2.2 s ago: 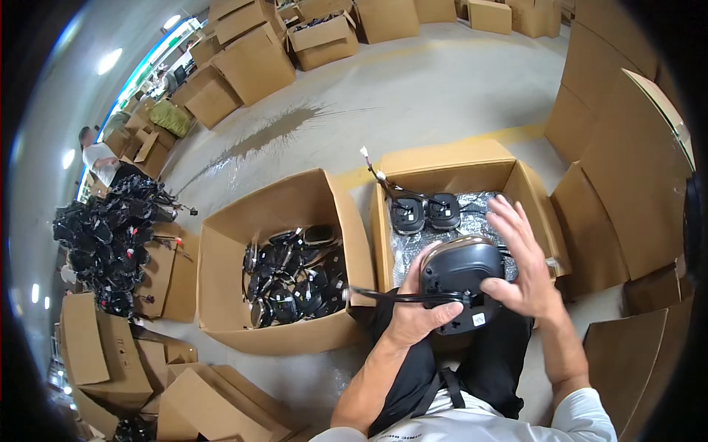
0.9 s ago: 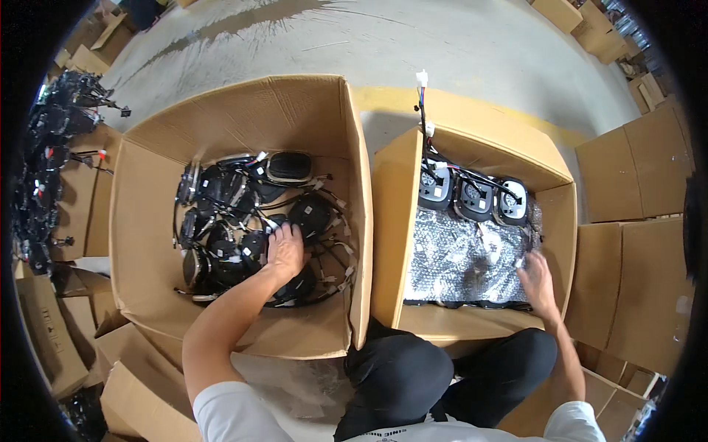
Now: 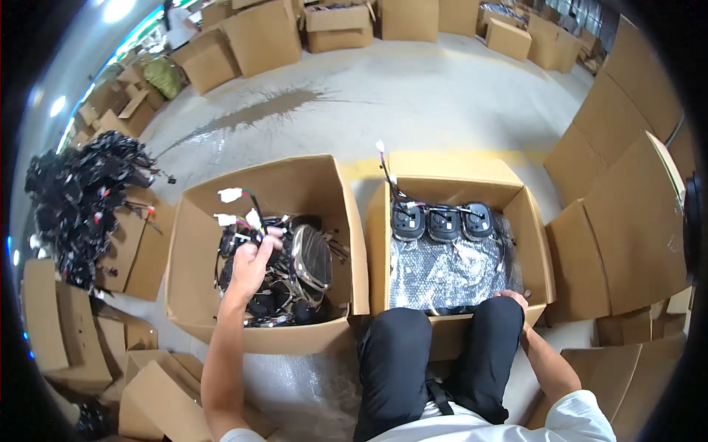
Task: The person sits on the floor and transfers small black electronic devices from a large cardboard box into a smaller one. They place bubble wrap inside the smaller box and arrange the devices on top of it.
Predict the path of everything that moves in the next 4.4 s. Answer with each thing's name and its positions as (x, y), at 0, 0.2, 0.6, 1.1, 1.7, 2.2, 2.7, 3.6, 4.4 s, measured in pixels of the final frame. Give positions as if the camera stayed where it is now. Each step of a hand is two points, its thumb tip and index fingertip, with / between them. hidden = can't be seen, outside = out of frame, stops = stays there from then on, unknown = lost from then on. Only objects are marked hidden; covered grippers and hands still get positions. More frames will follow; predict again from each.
black oval device with cable: (312, 257) (298, 254) (290, 265) (291, 269) (324, 369) (480, 311) (444, 293) (446, 258) (508, 221)
black oval device with cable: hidden hidden hidden (272, 302) (332, 331) (407, 359) (396, 283) hidden hidden
left hand: (272, 236)/(280, 249) (249, 213)/(256, 215) (247, 205)/(255, 216) (253, 210)/(250, 209) (316, 328)/(305, 149) (415, 349)/(395, 310) (425, 306)/(424, 294) (413, 284)/(406, 236) (463, 261)/(455, 232)
right hand: (498, 295)/(501, 300) (477, 268)/(478, 267) (428, 279)/(425, 271) (346, 303)/(344, 289) (308, 298)/(306, 294) (524, 206)/(473, 229) (478, 251)/(450, 255) (481, 255)/(446, 221) (510, 217)/(520, 216)

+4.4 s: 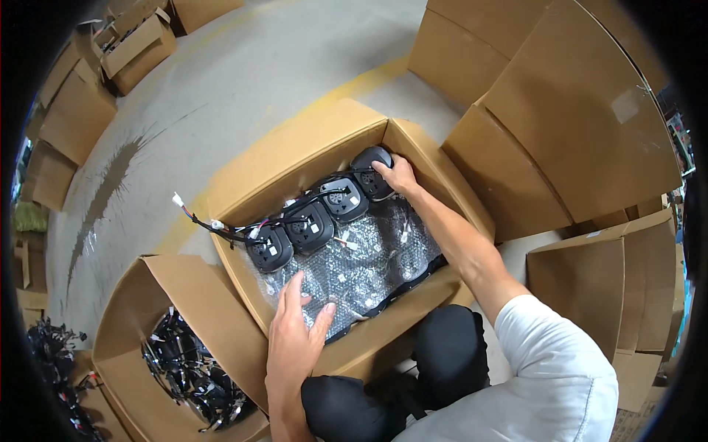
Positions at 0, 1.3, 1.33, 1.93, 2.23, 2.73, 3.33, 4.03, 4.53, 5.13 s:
black oval device with cable: hidden (195, 304) (197, 303) (175, 353) (137, 428) outside (205, 441) (224, 433) hidden hidden
black oval device with cable: hidden hidden hidden hidden outside (263, 431) (360, 413) outside (286, 440) (291, 291)
left hand: (329, 307)/(298, 273) (191, 303)/(180, 324) (192, 304)/(180, 326) (177, 360)/(172, 352) outside/(126, 425) unknown
right hand: (375, 164)/(387, 153) (425, 260)/(431, 263) (425, 260)/(431, 262) (409, 260)/(420, 262) (340, 295)/(341, 281) outside/(278, 415) (373, 390)/(419, 339) outside/(280, 390) (303, 435)/(284, 364) (284, 296)/(290, 259)

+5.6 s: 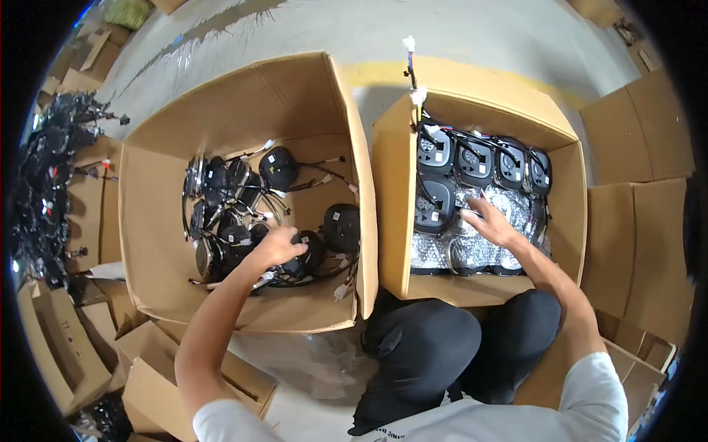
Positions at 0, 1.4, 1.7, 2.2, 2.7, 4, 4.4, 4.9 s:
black oval device with cable: (301, 254) (556, 216) (529, 231) (513, 229) (498, 362) hidden hidden hidden
black oval device with cable: (342, 227) (342, 226) (339, 219) (278, 196) outside (601, 310) (488, 216) (479, 217)
left hand: (303, 247)/(294, 237) (321, 242)/(317, 232) (341, 229)/(322, 213) (260, 202)/(263, 180) outside/(437, 427) (577, 325)/(580, 238) (304, 184)/(303, 168) (286, 235)/(282, 215)
right hand: (463, 217)/(473, 198) (579, 233)/(565, 207) (552, 243)/(539, 218) (527, 247)/(524, 215) (516, 369)/(516, 315) (607, 343)/(626, 207) (495, 210)/(498, 195) (510, 254)/(518, 238)

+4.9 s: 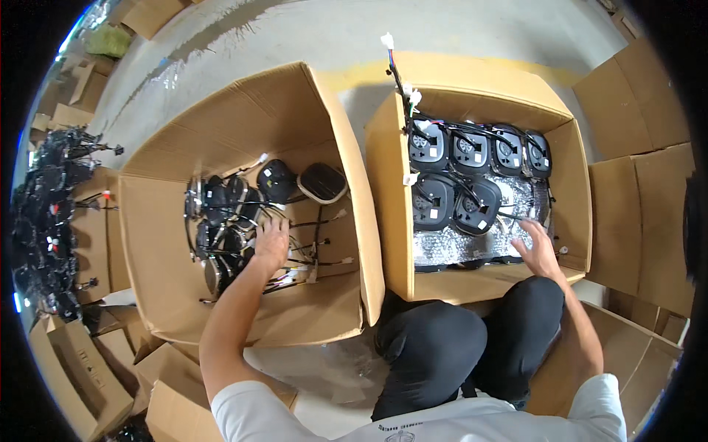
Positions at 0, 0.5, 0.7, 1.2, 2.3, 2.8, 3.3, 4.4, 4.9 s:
black oval device with cable: hidden (251, 233) (203, 289) outside (498, 345) hidden hidden hidden hidden
black oval device with cable: hidden (260, 258) (252, 303) (439, 302) (481, 358) (570, 209) (511, 206) stops
black oval device with cable: (322, 182) (322, 182) (322, 182) (322, 182) (322, 182) (322, 182) (322, 182) (321, 193) (158, 429)
black oval device with cable: (277, 180) (277, 180) (277, 180) (277, 180) (277, 180) (277, 180) (277, 180) (277, 180) (255, 263)
left hand: (287, 248)/(281, 228) (221, 219)/(224, 234) (91, 252)/(127, 274) unknown
right hand: (513, 242)/(520, 224) (521, 247)/(523, 245) (517, 241)/(515, 233) (491, 331)/(444, 301) (520, 400)/(572, 330) (577, 225)/(566, 175) (514, 195)/(516, 193) (527, 247)/(529, 248) (518, 221)/(511, 211)

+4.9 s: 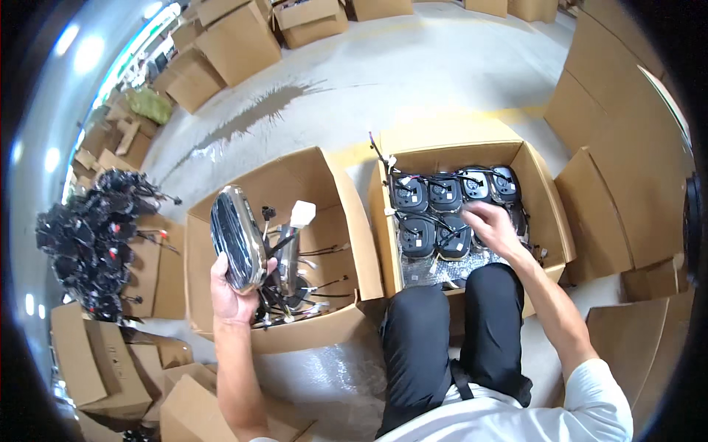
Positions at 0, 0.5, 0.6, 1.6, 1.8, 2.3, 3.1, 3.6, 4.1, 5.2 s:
black oval device with cable: (238, 240) (294, 317) (300, 318) (522, 310) (546, 268) (577, 181) hidden hidden hidden hidden
black oval device with cable: (287, 260) (447, 229) (476, 210) (391, 312) (409, 306) (471, 217) (497, 225) (509, 221) stops
black oval device with cable: hidden hidden hidden hidden hidden hidden hidden (293, 296) hidden (421, 352)
black oval device with cable: (280, 249) (280, 249) (280, 249) (280, 249) (280, 249) (280, 249) (280, 249) (280, 249) (283, 255) (400, 405)
left hand: (219, 254)/(238, 244) (263, 315)/(261, 276) (287, 310)/(263, 279) (324, 362)/(365, 293) (357, 351)/(377, 290) (459, 287)/(457, 215) (271, 277)/(267, 268) (295, 287)/(291, 279) (305, 277)/(305, 274) (408, 250)/(353, 165)
right hand: (461, 222)/(459, 220) (474, 211)/(445, 206) (503, 207)/(476, 198) (417, 393)/(418, 353) (439, 360)/(477, 295) (501, 258)/(517, 162) (506, 221)/(513, 217) (516, 255)/(518, 253) (518, 253)/(522, 258) (360, 291)/(366, 294)

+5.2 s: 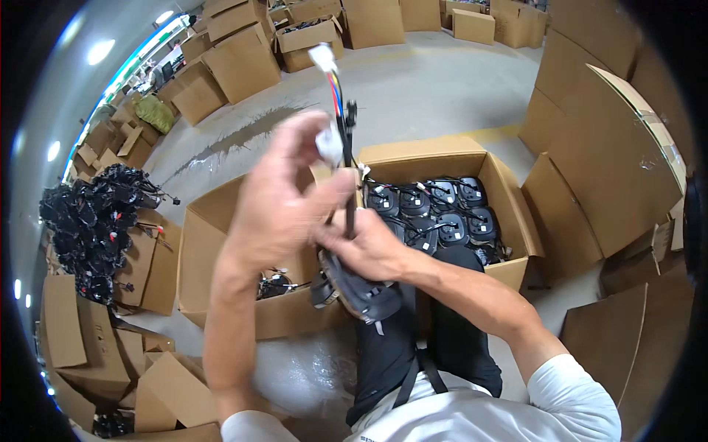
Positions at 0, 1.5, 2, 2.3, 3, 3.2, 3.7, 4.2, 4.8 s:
black oval device with cable: (367, 290) (379, 210) (391, 269) (396, 267) (392, 265) (392, 265) (392, 265) hidden hidden
black oval device with cable: (329, 283) (372, 181) hidden hidden hidden hidden hidden hidden hidden
black oval device with cable: hidden hidden (281, 269) (281, 269) (275, 303) (268, 295) (308, 262) (342, 310) (372, 318)
black oval device with cable: hidden hidden hidden hidden hidden hidden (264, 225) (369, 297) (433, 308)
left hand: (332, 166)/(312, 133) (355, 211)/(351, 187) (273, 260)/(275, 259) (270, 255)/(272, 255) (303, 311)/(301, 313) (277, 283)/(274, 287) (234, 191)/(234, 205) (387, 214)/(375, 215) (359, 304)/(356, 296)
right hand: (319, 230)/(326, 241) (382, 212)/(376, 187) (400, 271)/(410, 275) (412, 278)/(428, 282) (439, 268)/(440, 265) (437, 263)/(438, 261) (389, 209)/(388, 193) (351, 256)/(352, 268) (430, 246)/(426, 268)

